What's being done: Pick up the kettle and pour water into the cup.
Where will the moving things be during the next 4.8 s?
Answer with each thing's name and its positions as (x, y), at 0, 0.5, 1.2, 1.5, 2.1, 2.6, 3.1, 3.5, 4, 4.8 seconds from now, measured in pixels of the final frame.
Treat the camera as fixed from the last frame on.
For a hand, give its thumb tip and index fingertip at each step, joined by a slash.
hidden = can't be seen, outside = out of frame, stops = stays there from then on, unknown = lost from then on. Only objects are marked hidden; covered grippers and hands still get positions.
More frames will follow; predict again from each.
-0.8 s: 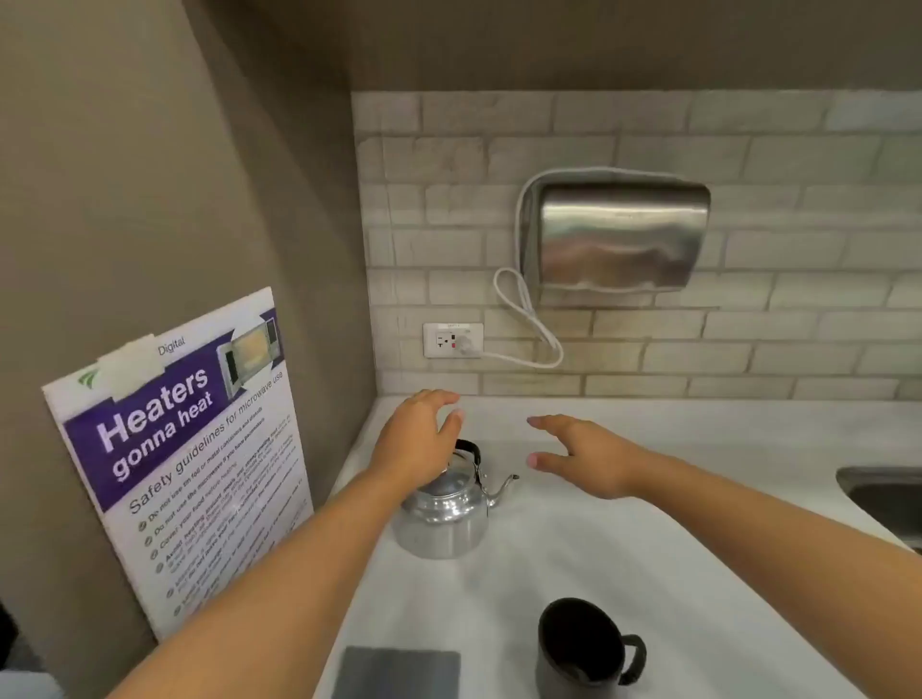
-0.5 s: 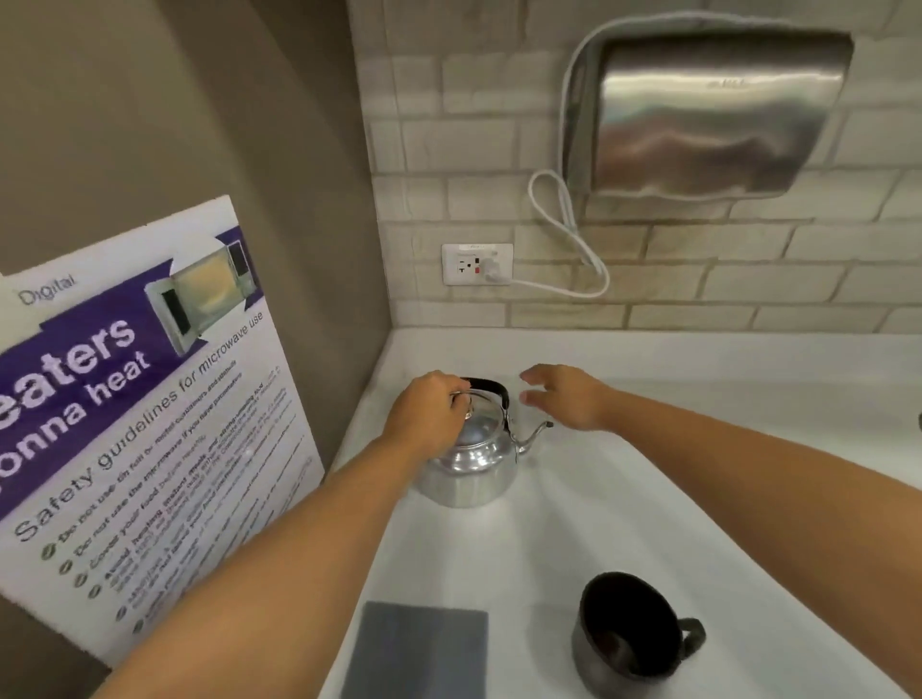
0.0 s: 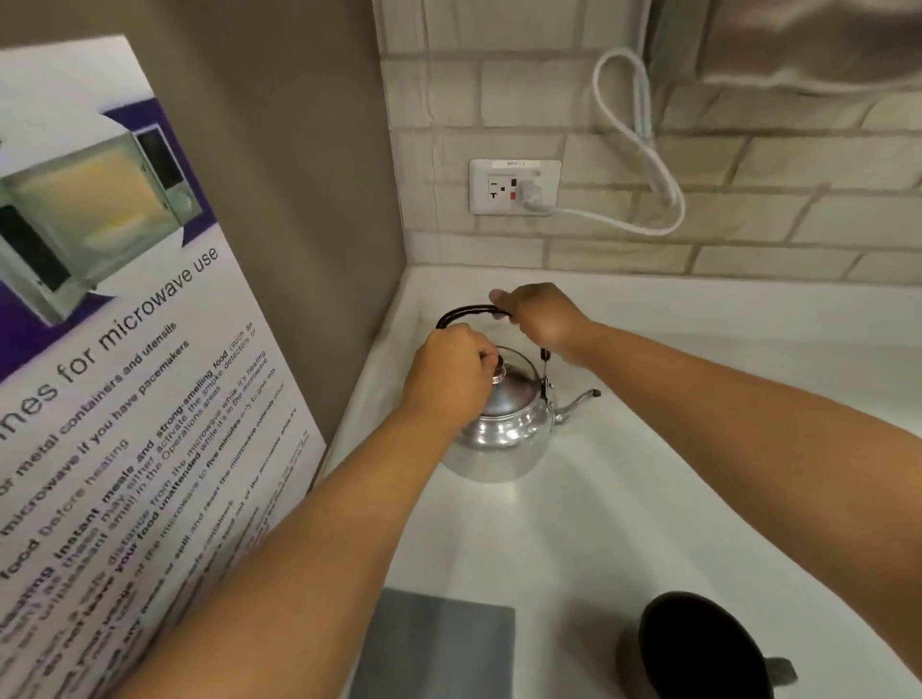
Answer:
silver metal kettle with black handle: (498, 418) (490, 414) (483, 544) (481, 629) (502, 668) (511, 643) (497, 618) (490, 609) (498, 596) (493, 613)
left hand: (477, 355)/(493, 364) (456, 299)/(455, 319) (439, 360)/(426, 422) (456, 425)/(445, 499) (574, 454)/(533, 500) (647, 446)/(602, 485) (658, 430)/(602, 471) (686, 421)/(608, 451) (664, 426)/(601, 460) (506, 415)/(471, 488)
right hand: (492, 291)/(495, 321) (475, 310)/(485, 330) (736, 501)/(719, 533) (763, 621)/(762, 692) (754, 595)/(773, 671) (751, 595)/(770, 668) (748, 594)/(769, 664) (751, 598)/(777, 669) (751, 599)/(777, 668) (751, 594)/(757, 663)

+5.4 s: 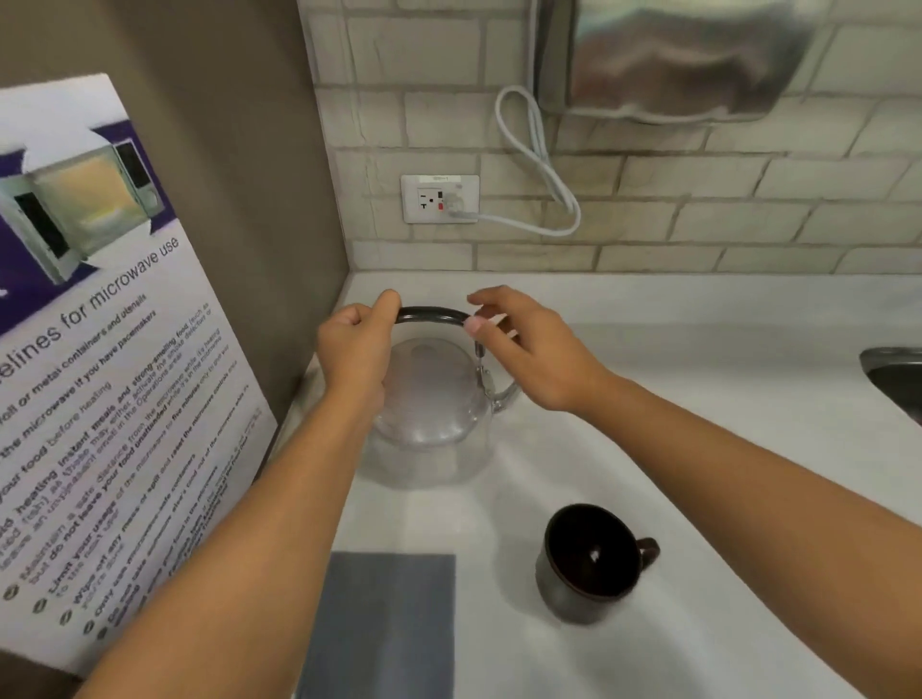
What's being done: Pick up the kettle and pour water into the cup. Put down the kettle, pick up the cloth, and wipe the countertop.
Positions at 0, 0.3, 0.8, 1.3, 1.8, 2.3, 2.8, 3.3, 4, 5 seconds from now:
gray folded cloth: (383, 630) (383, 630) (383, 630) (383, 630) (383, 630) (472, 515) (399, 585) outside (723, 557) (702, 524)
left hand: (393, 296)/(375, 326) (399, 295)/(383, 322) (376, 316)/(387, 308) (386, 327)/(394, 338) (402, 551)/(406, 538) (517, 525)/(507, 475) (451, 589)/(428, 531) outside/(621, 696) (589, 670)/(596, 662) (482, 535)/(460, 492)
right hand: (473, 317)/(467, 302) (459, 316)/(455, 306) (455, 308)/(453, 297) (458, 325)/(452, 333) (617, 421)/(597, 408) (658, 598)/(650, 536) (656, 597)/(650, 537) (680, 600)/(671, 542) (713, 573)/(701, 528) (664, 529)/(657, 478)

